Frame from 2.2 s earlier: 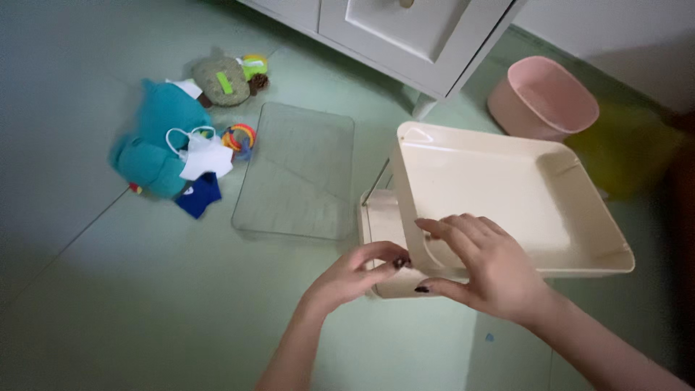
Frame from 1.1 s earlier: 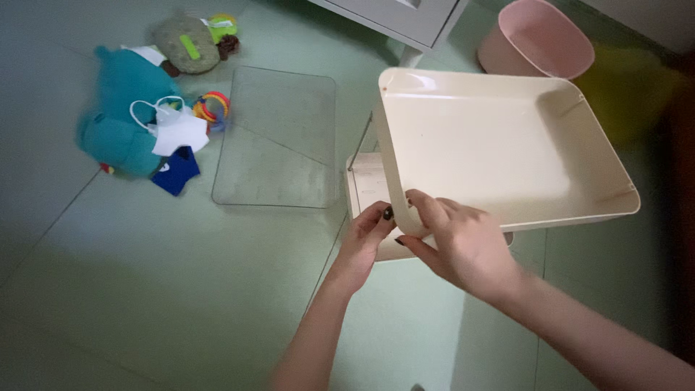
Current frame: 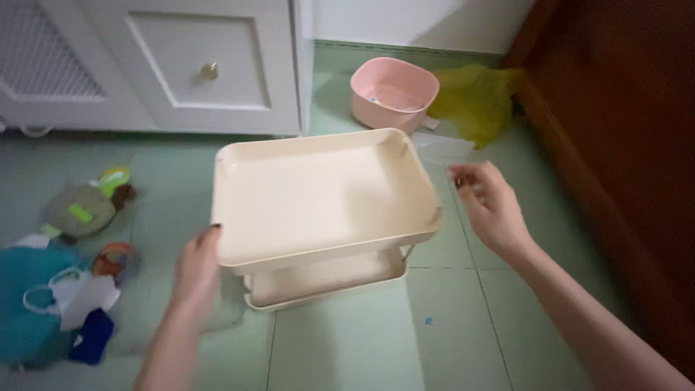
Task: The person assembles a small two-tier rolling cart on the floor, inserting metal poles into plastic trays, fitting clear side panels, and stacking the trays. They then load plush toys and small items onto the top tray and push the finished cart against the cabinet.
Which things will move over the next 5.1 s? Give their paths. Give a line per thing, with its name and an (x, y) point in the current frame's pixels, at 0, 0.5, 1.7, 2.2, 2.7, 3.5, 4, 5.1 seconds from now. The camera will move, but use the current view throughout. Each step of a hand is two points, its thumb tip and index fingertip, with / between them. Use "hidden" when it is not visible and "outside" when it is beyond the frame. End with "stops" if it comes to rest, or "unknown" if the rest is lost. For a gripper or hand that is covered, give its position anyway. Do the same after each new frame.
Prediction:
cream cart top tray: (324, 199) (345, 188) (287, 176) (287, 209) (286, 207) (270, 212) (327, 215) (355, 215)
cream cart base tray with metal poles: (326, 266) (332, 259) (374, 233) (360, 274) (352, 277) (357, 272) (349, 286) (349, 278)
left hand: (215, 230)/(223, 235) (428, 247)/(414, 207) (301, 258)/(291, 247) (286, 305)/(273, 298) (250, 215)/(274, 232) (350, 155)/(346, 146) (310, 198)/(292, 195) (247, 196)/(246, 213)
right hand: (464, 188)/(456, 170) (411, 239)/(406, 242) (369, 242)/(356, 229) (410, 183)/(407, 158) (392, 216)/(391, 234) (393, 210)/(382, 223) (420, 199)/(415, 193) (432, 176)/(433, 189)

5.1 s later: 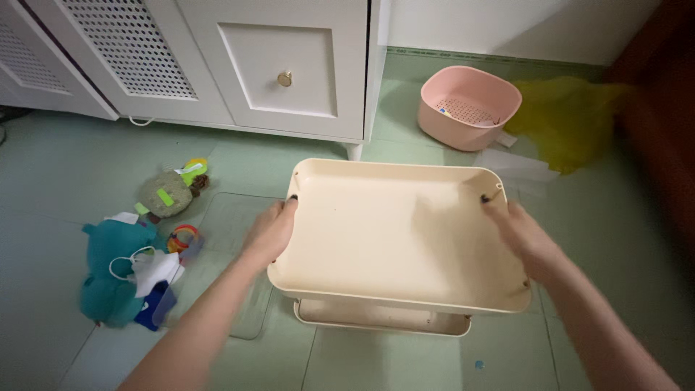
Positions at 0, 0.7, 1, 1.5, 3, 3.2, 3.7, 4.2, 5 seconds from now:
cream cart top tray: (396, 235) (392, 231) (390, 251) (385, 244) (322, 226) (329, 223) (336, 225) (347, 220) (379, 236)
cream cart base tray with metal poles: (382, 300) (385, 305) (385, 305) (385, 305) (349, 325) (349, 323) (357, 332) (361, 314) (343, 308)
left hand: (290, 203)/(288, 219) (288, 205)/(304, 212) (304, 242)/(314, 243) (303, 263)/(304, 251) (315, 225)/(323, 212) (318, 225)/(328, 215) (329, 229)/(336, 219) (325, 234)/(342, 260) (285, 231)/(303, 227)
right hand: (487, 202)/(487, 216) (493, 214)/(503, 207) (445, 176)/(464, 156) (309, 246)/(323, 244) (373, 195)/(390, 215) (374, 192)/(388, 209) (373, 187)/(386, 205) (364, 195)/(383, 209) (311, 244)/(317, 241)

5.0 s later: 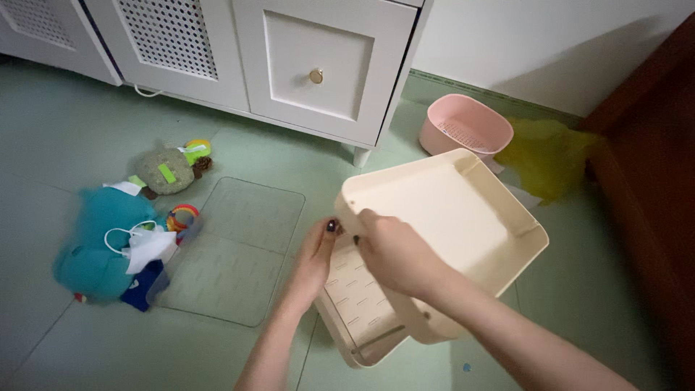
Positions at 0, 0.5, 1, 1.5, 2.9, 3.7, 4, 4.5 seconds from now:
cream cart top tray: (443, 237) (406, 235) (385, 232) (393, 231) (388, 227) (377, 232) stops
cream cart base tray with metal poles: (375, 304) (376, 304) (385, 297) (383, 301) (397, 313) stops
clear plastic tray: (231, 250) (231, 250) (231, 250) (231, 250) (150, 196) (342, 194) (411, 208) (403, 221)
left hand: (331, 224)/(341, 223) (298, 212)/(302, 198) (327, 240)/(301, 207) (298, 223)/(293, 177) (168, 243)/(144, 258) (215, 200)/(225, 195) (298, 193)/(298, 193) (303, 213)/(293, 213)
right hand: (367, 239)/(369, 236) (303, 247)/(307, 242) (454, 192)/(457, 178) (497, 248)/(495, 250) (489, 243)/(488, 245) (575, 177)/(522, 168) (545, 204)/(518, 184) (492, 220)/(499, 193)

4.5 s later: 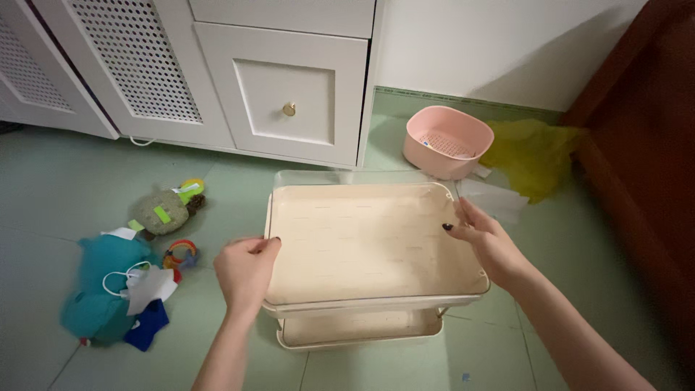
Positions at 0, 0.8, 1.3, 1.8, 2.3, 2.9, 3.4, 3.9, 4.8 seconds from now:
clear plastic tray: (371, 239) (370, 248) (370, 255) (367, 251) (337, 248) stops
teal plush elephant: (104, 288) (104, 288) (104, 288) (104, 288) (104, 288) (108, 284) (100, 256) (15, 181) (207, 221)
left hand: (275, 243)/(267, 243) (268, 250)/(264, 235) (291, 247)/(262, 217) (302, 260)/(274, 218) (198, 223)/(199, 213) (134, 329)/(65, 310) (143, 276)/(83, 292) (85, 229)/outside (188, 214)/(209, 177)
right hand: (453, 228)/(462, 201) (458, 223)/(447, 212) (444, 227)/(459, 192) (427, 242)/(435, 206) (434, 233)/(431, 243) (446, 346)/(452, 340) (372, 303)/(362, 292) (378, 218)/(365, 202) (315, 252)/(335, 179)

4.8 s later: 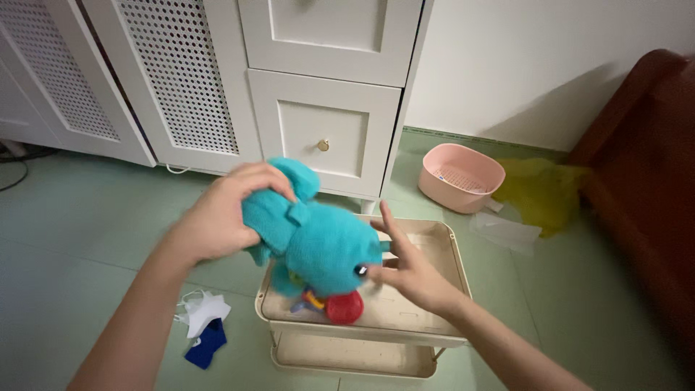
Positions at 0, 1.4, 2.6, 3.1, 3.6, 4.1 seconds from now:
teal plush elephant: (315, 237) (306, 267) (308, 247) stops
brown and green plush monkey: (198, 237) (198, 237) (196, 240) (200, 247) (213, 167) (391, 231)
left hand: (265, 234)/(287, 203) (288, 231)/(269, 223) (203, 264)/(204, 241) (191, 272)/(189, 257) (203, 198)/(195, 170) (345, 239)/(359, 214)
right hand: (365, 273)/(382, 207) (358, 299)/(357, 253) (383, 305)/(387, 287) (392, 296)/(385, 276) (375, 270)/(375, 249) (439, 229)/(432, 208)

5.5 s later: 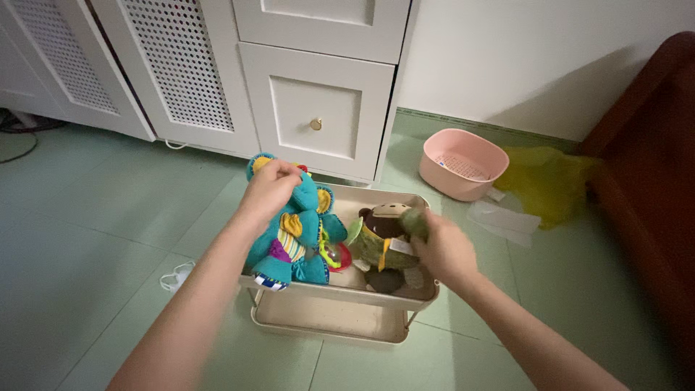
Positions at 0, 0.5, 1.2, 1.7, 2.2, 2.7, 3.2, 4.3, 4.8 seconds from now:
cream cart top tray: (342, 244) (342, 244) (342, 244) (342, 244) (342, 244) (340, 243) (347, 247) (468, 253) (474, 184)
cream cart base tray with metal poles: (330, 315) (330, 315) (330, 315) (330, 315) (330, 315) (329, 316) (338, 318) (432, 319) (451, 240)
clear plastic tray: (344, 244) (344, 244) (344, 244) (344, 244) (344, 244) (343, 243) (350, 247) (470, 254) (476, 184)
teal plush elephant: (291, 226) (288, 223) (288, 223) (288, 223) (288, 223) (288, 223) (288, 223) (412, 227) (434, 159)
brown and green plush monkey: (388, 241) (377, 243) (386, 245) (386, 245) (386, 245) (386, 245) (386, 245) (489, 257) (492, 197)
white and blue face masks: (179, 278) (179, 278) (202, 299) (192, 297) (201, 266) (209, 277) (221, 286) (221, 286) hidden
left hand: (296, 180)/(298, 175) (201, 225)/(203, 229) (193, 322)/(188, 286) (191, 313)/(180, 315) (203, 274)/(196, 277) (201, 282)/(190, 279) (258, 204)/(268, 228) (373, 221)/(371, 218) (423, 219)/(387, 182)
right hand: (416, 239)/(422, 216) (415, 241)/(424, 214) (414, 249)/(419, 233) (418, 247)/(441, 231) (416, 251)/(414, 259) (426, 262)/(424, 268) (430, 259)/(428, 264) (535, 274)/(531, 283) (528, 209)/(527, 223)

